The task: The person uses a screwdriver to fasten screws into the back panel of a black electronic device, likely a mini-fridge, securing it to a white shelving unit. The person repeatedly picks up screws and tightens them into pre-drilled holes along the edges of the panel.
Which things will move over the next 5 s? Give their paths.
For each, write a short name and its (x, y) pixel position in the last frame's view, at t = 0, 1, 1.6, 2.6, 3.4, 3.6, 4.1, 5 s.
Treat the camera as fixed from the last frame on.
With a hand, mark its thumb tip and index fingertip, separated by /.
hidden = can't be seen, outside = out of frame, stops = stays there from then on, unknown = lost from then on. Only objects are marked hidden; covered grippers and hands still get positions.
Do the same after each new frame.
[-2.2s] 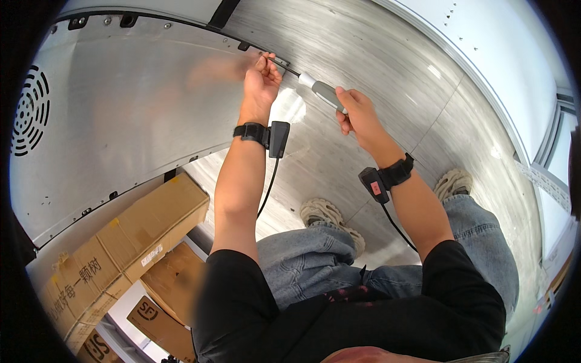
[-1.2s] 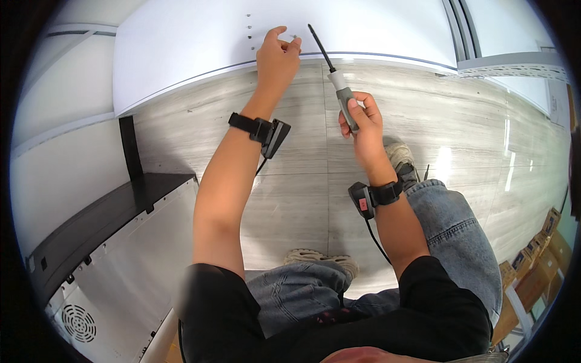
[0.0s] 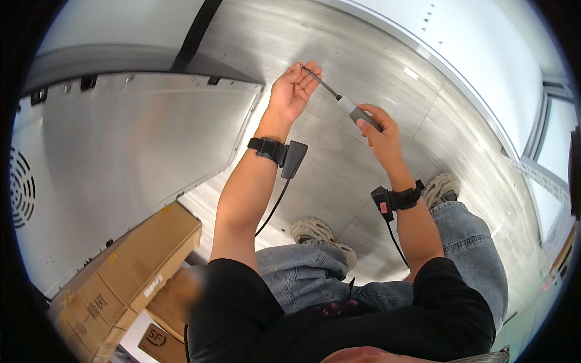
gray and white screwdriver: (350, 108) (295, 116) (294, 111) (294, 112) (334, 108) (364, 87) (441, 71) (399, 89)
small metal screw: (300, 64) (260, 86) (258, 87) (256, 88) hidden hidden hidden hidden
small metal screw: (432, 5) (432, 5) (432, 5) (432, 5) (432, 5) (432, 5) (420, 5) outside
left hand: (296, 65)/(304, 64) (260, 89)/(264, 86) (259, 90)/(264, 86) (256, 90)/(264, 85) (273, 89)/(277, 87) (315, 54)/(317, 52) (420, 7)/(412, 1) outside/(349, 0)
right hand: (360, 121)/(360, 110) (303, 127)/(309, 119) (305, 120)/(313, 110) (306, 117)/(314, 117) (350, 121)/(348, 121) (378, 106)/(372, 98) (448, 95)/(439, 85) (416, 118)/(411, 100)

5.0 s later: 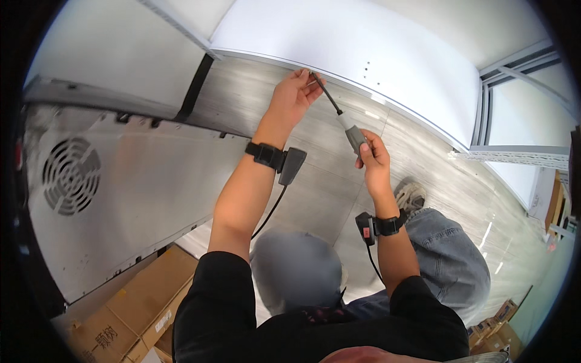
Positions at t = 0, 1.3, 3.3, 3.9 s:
gray and white screwdriver: (349, 126) (221, 265) (202, 262) (200, 264)
small metal screw: (310, 72) (168, 255) (155, 252) (157, 255)
left hand: (306, 71)/(310, 71) (172, 244)/(176, 240) (163, 232)/(167, 226) (166, 234)/(169, 228)
right hand: (362, 142)/(359, 132) (237, 278)/(234, 261) (215, 275)/(216, 260) (210, 275)/(216, 268)

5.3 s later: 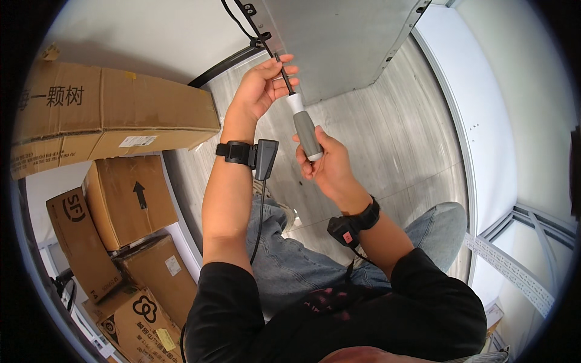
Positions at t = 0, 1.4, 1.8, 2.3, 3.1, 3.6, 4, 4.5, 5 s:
gray and white screwdriver: (298, 109) (299, 108) (350, 134) (474, 160) (488, 175) (488, 167) (468, 171) (381, 161) (321, 142)
small metal screw: hidden hidden hidden (500, 138) (501, 127) (501, 120) (483, 107) (348, 111) (295, 93)
left hand: (280, 62)/(290, 59) (276, 63)/(282, 57) (323, 86)/(324, 81) (473, 117)/(470, 116) (472, 120)/(468, 119) (487, 107)/(484, 111) (455, 87)/(455, 97) (338, 95)/(342, 105) (293, 89)/(301, 93)
right hand: (320, 125)/(297, 140) (324, 122)/(296, 130) (364, 150)/(348, 147) (475, 174)/(468, 166) (488, 181)/(483, 181) (487, 182)/(485, 174) (471, 189)/(466, 177) (385, 182)/(389, 167) (321, 158)/(328, 147)

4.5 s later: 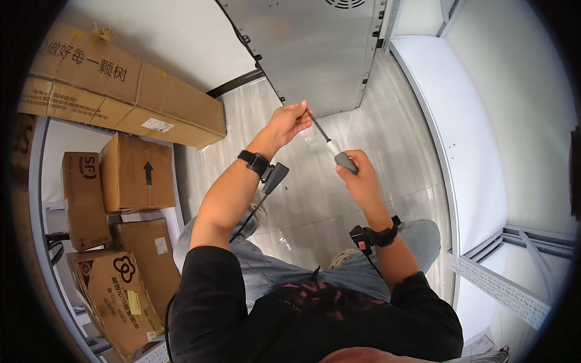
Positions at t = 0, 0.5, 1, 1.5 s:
gray and white screwdriver: (336, 151) (295, 141) (289, 133) (289, 129)
small metal screw: (306, 108) (277, 101) (276, 92) (276, 91)
left hand: (305, 101)/(309, 109) (279, 100)/(286, 104) (279, 95)/(285, 97) (278, 93)/(284, 95)
right hand: (339, 168)/(345, 157) (293, 153)/(301, 146) (287, 143)/(293, 137) (288, 141)/(294, 134)

